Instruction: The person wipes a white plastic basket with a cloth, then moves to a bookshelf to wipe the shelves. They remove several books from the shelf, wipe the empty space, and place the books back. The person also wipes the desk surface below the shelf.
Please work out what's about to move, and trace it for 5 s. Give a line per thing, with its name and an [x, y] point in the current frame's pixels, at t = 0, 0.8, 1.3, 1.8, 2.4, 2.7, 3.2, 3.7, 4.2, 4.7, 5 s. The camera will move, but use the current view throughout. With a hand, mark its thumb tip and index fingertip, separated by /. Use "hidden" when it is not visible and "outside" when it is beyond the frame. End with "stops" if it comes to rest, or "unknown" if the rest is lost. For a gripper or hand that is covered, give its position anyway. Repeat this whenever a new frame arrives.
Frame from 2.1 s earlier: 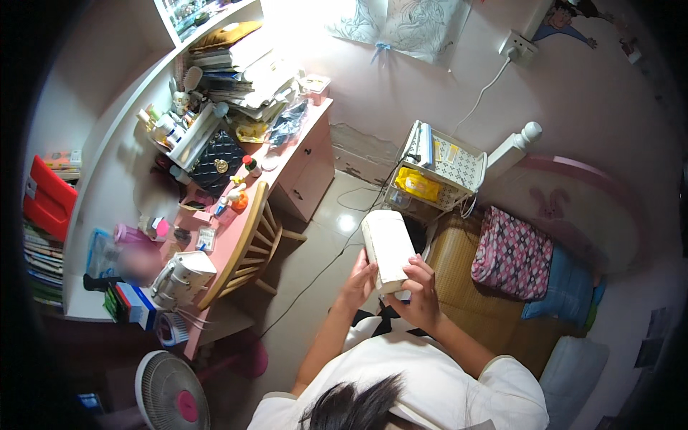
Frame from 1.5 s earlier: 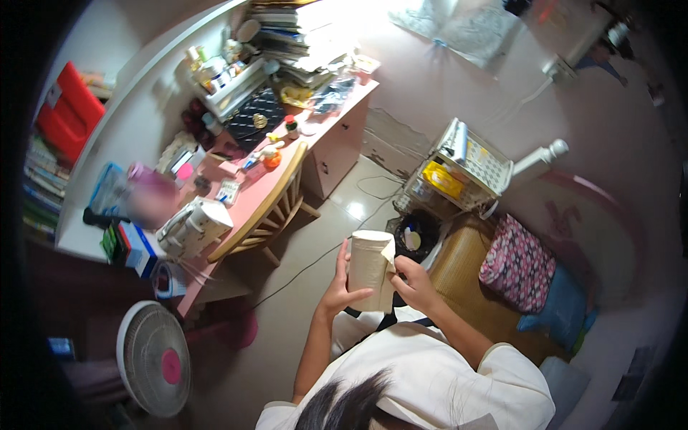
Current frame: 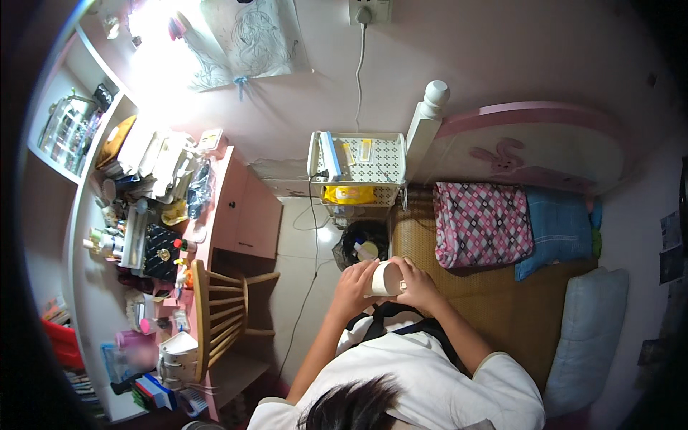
cream paper tissue roll: [384, 278] [383, 205] hidden hidden hidden [372, 195] [372, 195] [372, 195] hidden hidden hidden
crumpled cream tissue sheet: [403, 286] [404, 199] hidden hidden hidden [348, 287] [283, 303] [203, 340] [67, 284] [82, 190] [76, 284]
left hand: [381, 296]/[378, 262] [327, 350]/[310, 341] [341, 348]/[324, 340] [349, 347]/[336, 340] [347, 336]/[336, 330] [332, 311]/[317, 304] [293, 320]/[282, 316] [188, 348]/[186, 344] [108, 346]/[104, 343] [77, 310]/[73, 305] [81, 309]/[75, 305]
right hand: [386, 296]/[391, 259] [384, 206]/[376, 201] [396, 199]/[390, 190] [381, 199]/[388, 188] [379, 208]/[385, 199] [330, 270]/[324, 266] [272, 297]/[270, 286] [204, 334]/[207, 327] [76, 295]/[68, 292] [83, 197]/[80, 193] [87, 303]/[76, 298]

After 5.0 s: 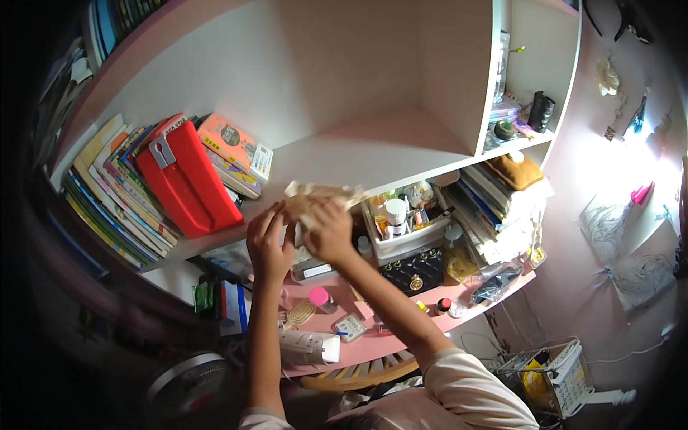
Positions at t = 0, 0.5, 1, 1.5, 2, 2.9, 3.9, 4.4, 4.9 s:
crumpled cream tissue sheet: [320, 198] [444, 146] [419, 118] [315, 148] [308, 176] [383, 123] [319, 184] [283, 193] [357, 178]
left hand: [289, 223]/[285, 207] [291, 226]/[287, 207] [296, 226]/[293, 207] [292, 232]/[288, 210] [291, 228]/[286, 209] [301, 225]/[298, 207] [282, 302]/[284, 297] [298, 307]/[302, 300] [283, 318]/[285, 311]
right hand: [305, 228]/[299, 206] [438, 152]/[441, 158] [409, 127]/[415, 118] [302, 167]/[317, 161] [293, 208]/[292, 181] [376, 138]/[374, 116] [312, 202]/[303, 187] [266, 210]/[271, 201] [339, 197]/[336, 188]

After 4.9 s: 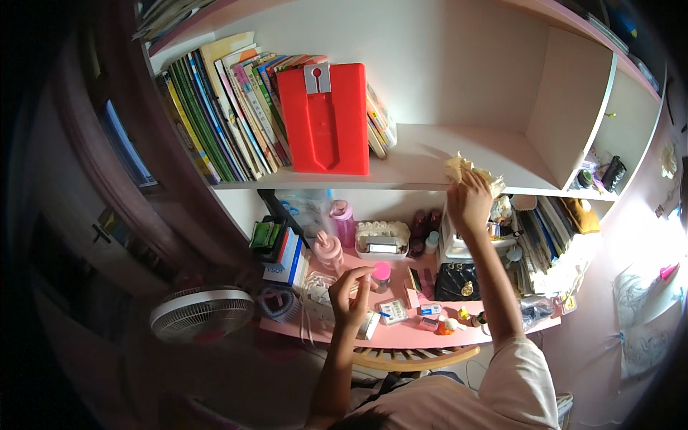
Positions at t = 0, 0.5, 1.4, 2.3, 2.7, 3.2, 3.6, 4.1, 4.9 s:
crumpled cream tissue sheet: [473, 173] [457, 179] [452, 182] [520, 154] [499, 150] [419, 135] [434, 101] [392, 42] [475, 30]
left hand: [366, 274]/[371, 269] [403, 222]/[409, 217] [409, 192]/[411, 172] [414, 195]/[411, 176] [418, 198]/[418, 177] [421, 195]/[422, 176] [417, 194]/[418, 175] [416, 196]/[421, 181] [410, 194]/[420, 181]
right hand: [454, 184]/[451, 176] [431, 197]/[443, 177] [419, 205]/[434, 179] [513, 154]/[517, 156] [485, 145]/[489, 135] [399, 145]/[402, 136] [449, 99]/[427, 92] [387, 55]/[373, 37] [476, 48]/[477, 23]

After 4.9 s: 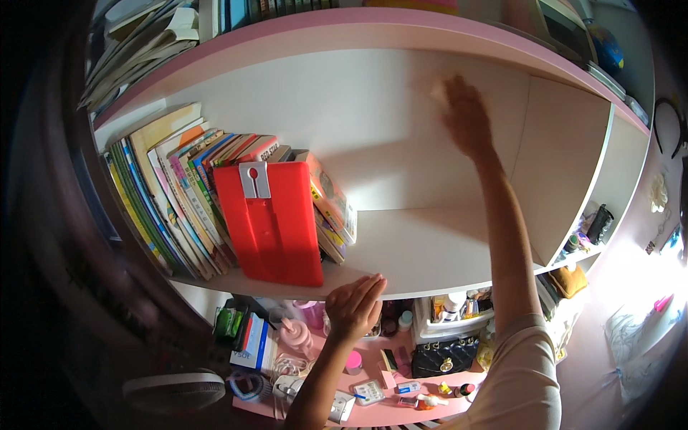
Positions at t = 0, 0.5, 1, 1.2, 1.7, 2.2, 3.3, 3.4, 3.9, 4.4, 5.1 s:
crumpled cream tissue sheet: [444, 91] [435, 119] [434, 97] [368, 160] [473, 197] [565, 135] [506, 196] [504, 191] [518, 134] [509, 202] [500, 241]
left hand: [373, 295]/[383, 282] [375, 295]/[384, 282] [375, 293]/[383, 280] [374, 294]/[382, 280] [383, 293]/[390, 280] [371, 291]/[378, 276] [377, 293]/[383, 280] [374, 292]/[381, 279] [374, 294]/[381, 279] [375, 293]/[384, 280] [392, 292]/[395, 269]
right hand: [445, 113]/[446, 82] [430, 129]/[431, 130] [424, 108]/[424, 106] [371, 167]/[364, 170] [469, 202]/[464, 197] [571, 156]/[569, 153] [503, 206]/[502, 201] [503, 194]/[505, 192] [518, 140]/[522, 138] [510, 215]/[510, 213] [486, 267]/[481, 247]

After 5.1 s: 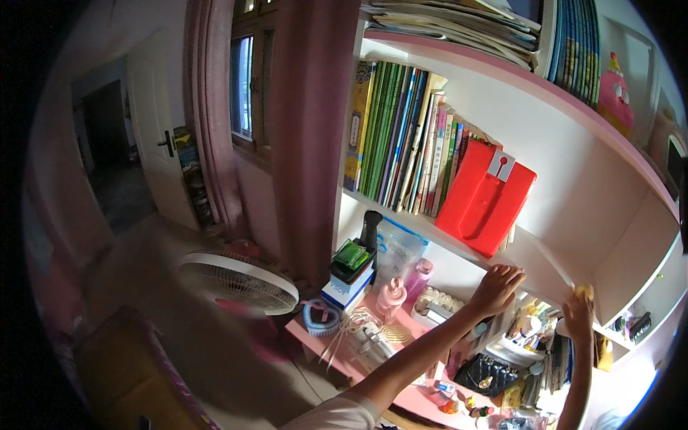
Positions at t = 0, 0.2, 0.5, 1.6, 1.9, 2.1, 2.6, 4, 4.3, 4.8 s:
crumpled cream tissue sheet: [583, 292] [533, 268] [583, 295] [580, 271] [556, 252] [535, 229] [554, 246] [551, 278] [564, 289] [468, 372]
left hand: [511, 290]/[524, 273] [502, 286]/[515, 271] [499, 290]/[515, 271] [498, 290]/[512, 274] [495, 287]/[510, 274] [498, 288]/[514, 275] [491, 288]/[508, 272] outside outside [276, 362]/[286, 366]
right hand: [566, 307]/[570, 291] [529, 284]/[531, 273] [575, 304]/[577, 301] [569, 282]/[573, 275] [541, 257]/[543, 257] [518, 242]/[521, 239] [539, 251]/[541, 250] [540, 291]/[544, 281] [563, 312]/[561, 294] [478, 379]/[476, 367]

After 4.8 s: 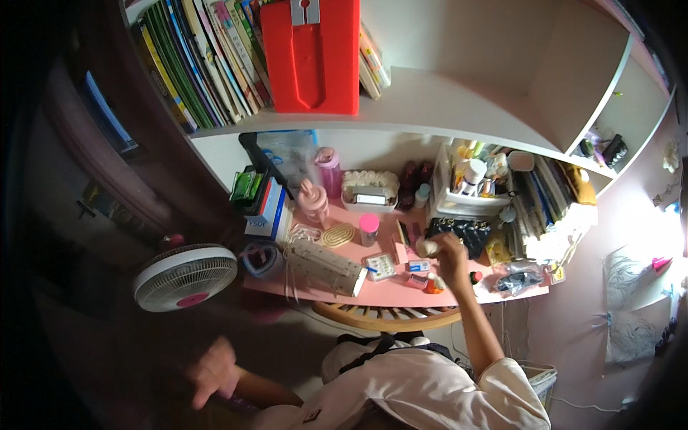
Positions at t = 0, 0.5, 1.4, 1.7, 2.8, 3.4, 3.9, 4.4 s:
crumpled cream tissue sheet: [428, 247] [381, 264] [378, 269] stops
red plastic book stand with grey clip: [312, 55] [312, 55] [312, 55] [320, 60] [402, 264] [404, 232] [393, 236] [393, 237]
left hand: [224, 333]/[235, 332] [277, 334]/[288, 326] [285, 312]/[296, 304] [244, 325]/[257, 320] [286, 321]/[295, 320] [278, 337]/[287, 334] [287, 334]/[294, 330] [300, 320]/[309, 316]
right hand: [442, 253]/[430, 241] [385, 276]/[383, 262] [356, 99]/[376, 77] [355, 81]/[356, 77] [417, 275]/[422, 281] [416, 233]/[421, 238] [414, 248]/[421, 244] [398, 304]/[400, 303]

